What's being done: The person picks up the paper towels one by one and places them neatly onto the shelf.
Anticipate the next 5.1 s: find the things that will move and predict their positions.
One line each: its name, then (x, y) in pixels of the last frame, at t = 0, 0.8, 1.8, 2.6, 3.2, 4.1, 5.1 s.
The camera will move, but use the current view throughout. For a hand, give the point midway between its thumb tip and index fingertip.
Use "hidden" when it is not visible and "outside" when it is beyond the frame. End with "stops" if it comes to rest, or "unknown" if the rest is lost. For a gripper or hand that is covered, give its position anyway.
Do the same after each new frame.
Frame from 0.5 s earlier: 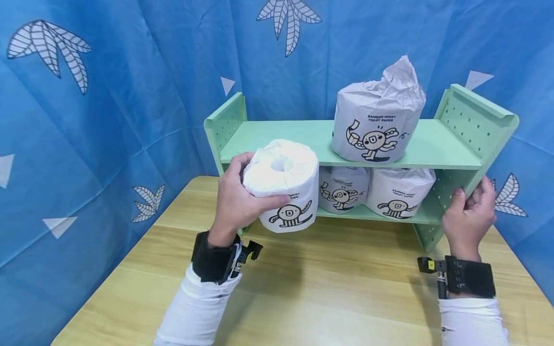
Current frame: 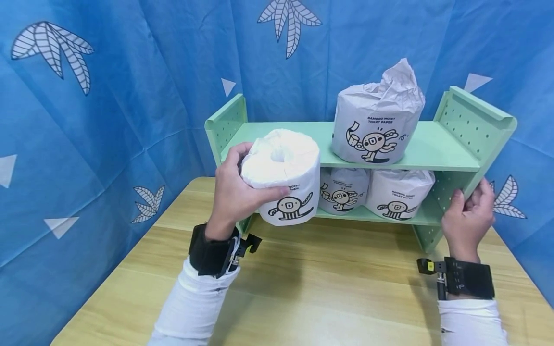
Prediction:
white wrapped toilet paper roll with striped cartoon: (282, 177) (290, 166) (298, 147) (301, 134) (303, 127) stops
left hand: (266, 167) (272, 151) (280, 132) (284, 117) (288, 110) (292, 105) (291, 105)

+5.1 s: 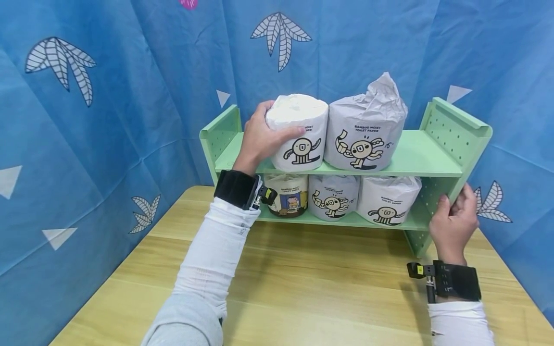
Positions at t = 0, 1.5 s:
left hand: (283, 114) (263, 149)

